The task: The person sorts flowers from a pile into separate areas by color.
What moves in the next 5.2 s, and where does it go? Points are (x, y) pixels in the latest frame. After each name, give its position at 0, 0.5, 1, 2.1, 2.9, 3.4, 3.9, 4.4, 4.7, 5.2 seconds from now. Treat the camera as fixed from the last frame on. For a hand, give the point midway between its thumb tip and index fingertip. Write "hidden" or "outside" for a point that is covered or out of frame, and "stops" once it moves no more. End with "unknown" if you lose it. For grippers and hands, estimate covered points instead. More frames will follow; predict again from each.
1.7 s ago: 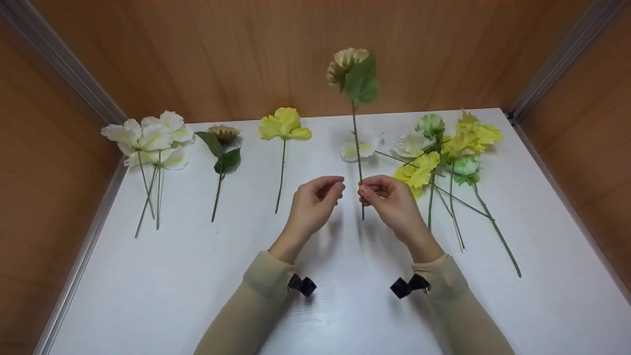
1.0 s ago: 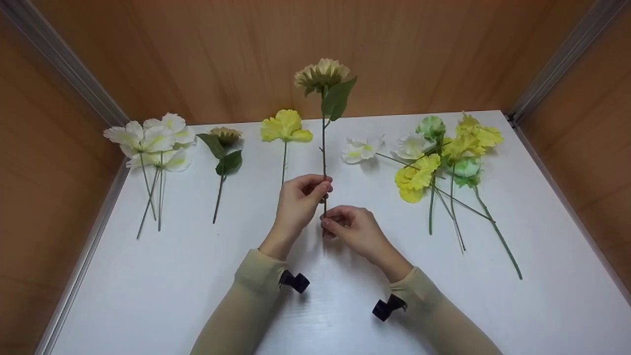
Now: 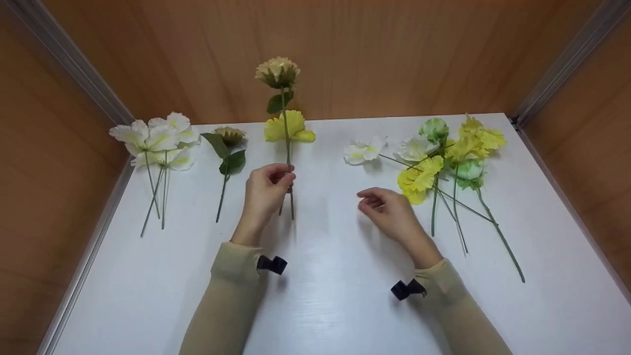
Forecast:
beige sunflower with leaves: (284, 113) (229, 118) (219, 137) (222, 150) stops
green rose with bare stem: (484, 205) (484, 205) (485, 205) (497, 188) (491, 145) (399, 148) (364, 163) (361, 163) (368, 156) (334, 140)
left hand: (289, 173) (220, 167) (211, 178) (214, 197) (220, 191) (304, 196) (346, 237) (344, 244) (338, 230) (319, 194)
right hand: (355, 201) (462, 183) (487, 210) (498, 207) (471, 163) (387, 173) (353, 189) (349, 191) (354, 190) (431, 178)

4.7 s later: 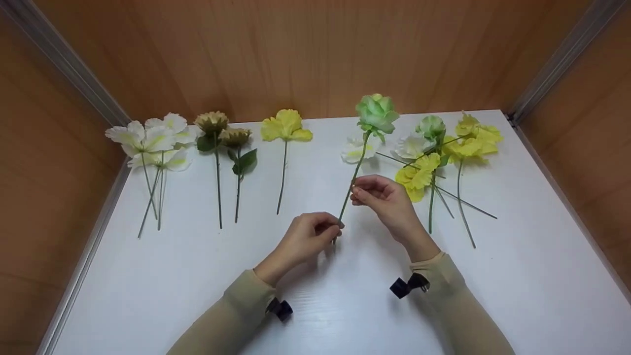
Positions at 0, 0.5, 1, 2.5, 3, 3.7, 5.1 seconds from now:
green rose with bare stem: (363, 154) (329, 139) (330, 150) (350, 151) stops
yellow flower with straight stem: (431, 183) (431, 183) (431, 183) (428, 183) (429, 172) (383, 158) (309, 151)
left hand: (336, 228) (317, 192) (321, 190) (340, 187) (328, 187) (333, 201) (314, 188)
right hand: (350, 188) (428, 175) (461, 188) (465, 215) (462, 214) (375, 215) (315, 228)

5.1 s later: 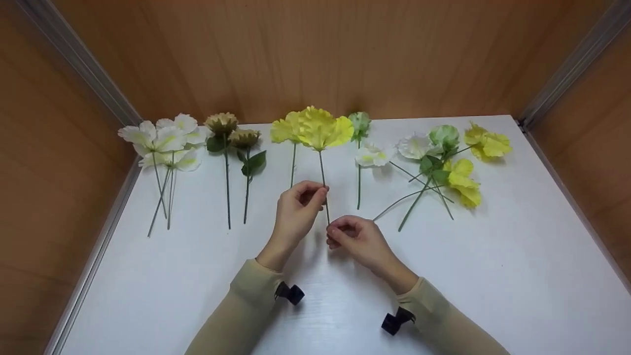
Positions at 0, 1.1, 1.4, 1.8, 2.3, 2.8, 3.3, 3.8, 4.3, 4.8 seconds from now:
yellow flower with straight stem: (320, 154) (319, 131) (309, 126) (311, 149) stops
white flower: (388, 162) (388, 162) (388, 162) (388, 162) (388, 162) (388, 162) (388, 162) (395, 161) (367, 135) (330, 138)
yellow flower with curved stem: (442, 184) (443, 184) (444, 184) (445, 180) (448, 180) (467, 176) (479, 175) stops
left hand: (323, 191) (310, 177) (301, 165) (302, 181) (304, 182) (303, 186) (302, 190) (308, 189) (335, 186) (330, 190)
right hand: (324, 231) (386, 201) (391, 203) (391, 205) (396, 206) (426, 203) (452, 196) (432, 195) (385, 197) (335, 218)

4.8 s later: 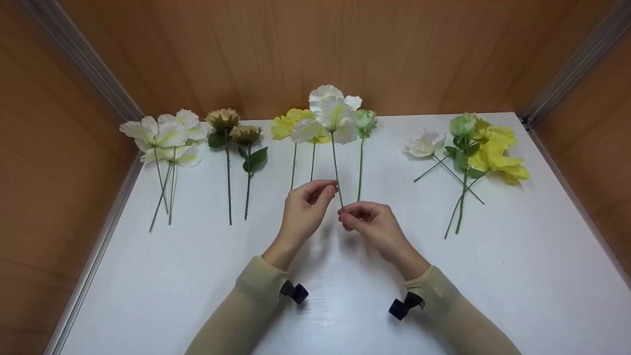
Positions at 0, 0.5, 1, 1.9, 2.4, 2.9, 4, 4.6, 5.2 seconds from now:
white flower: (332, 137) (327, 148) (342, 147) (174, 108) (170, 131) stops
white flower: (433, 155) (433, 155) (433, 155) (433, 155) (433, 155) (433, 155) (436, 155) (442, 131) (385, 133)
left hand: (331, 187) (332, 204) (333, 203) (169, 150) (165, 167) (161, 174) (205, 157) (253, 166) (312, 185)
right hand: (336, 216) (327, 225) (324, 231) (456, 188) (456, 197) (456, 201) (474, 204) (466, 192) (405, 192)

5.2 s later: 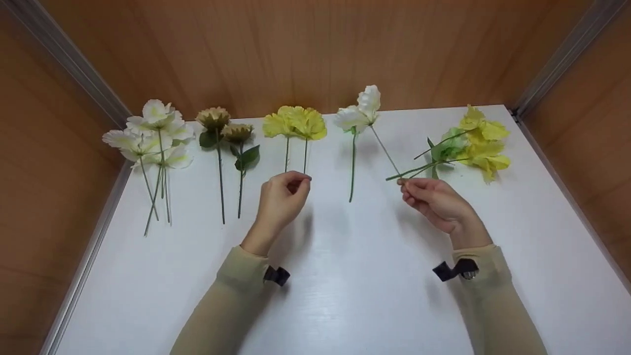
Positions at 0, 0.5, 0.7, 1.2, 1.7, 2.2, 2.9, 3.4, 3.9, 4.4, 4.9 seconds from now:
white flower: (372, 127) (342, 127) (332, 138) (334, 138) (343, 138) (259, 100) (142, 119) (145, 136) (142, 139) stops
yellow flower with curved stem: (466, 160) (466, 160) (466, 160) (466, 160) (466, 160) (466, 160) (466, 160) (462, 164) (464, 166) (476, 166) (484, 145)
left hand: (304, 181) (327, 184) (332, 187) (332, 189) (334, 191) (254, 152) (143, 158) (145, 180) (150, 186) (148, 186) (152, 164)
right hand: (397, 186) (346, 206) (335, 214) (326, 218) (325, 221) (375, 191) (417, 175) (429, 187) (434, 203) (456, 204) (467, 177)

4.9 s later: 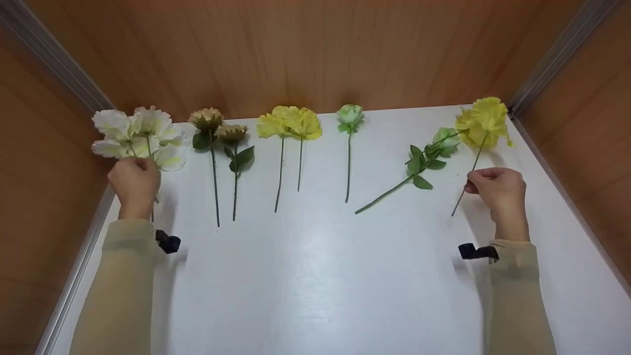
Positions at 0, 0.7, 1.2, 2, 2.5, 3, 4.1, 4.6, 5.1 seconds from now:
yellow flower with curved stem: (481, 147) (391, 121) (372, 131) (364, 129) (330, 115) (294, 112) (294, 121) stops
green rose with leaves: (415, 174) (415, 174) (415, 174) (415, 174) (415, 174) (417, 174) (432, 179) (422, 175) (405, 165)
left hand: (144, 167) (297, 182) (351, 219) (351, 219) (318, 190) (286, 174) (287, 186) (296, 185) (346, 208)
right hand: (463, 176) (375, 181) (352, 196) (353, 192) (388, 191) (391, 190) (420, 210) (415, 198) (393, 187)

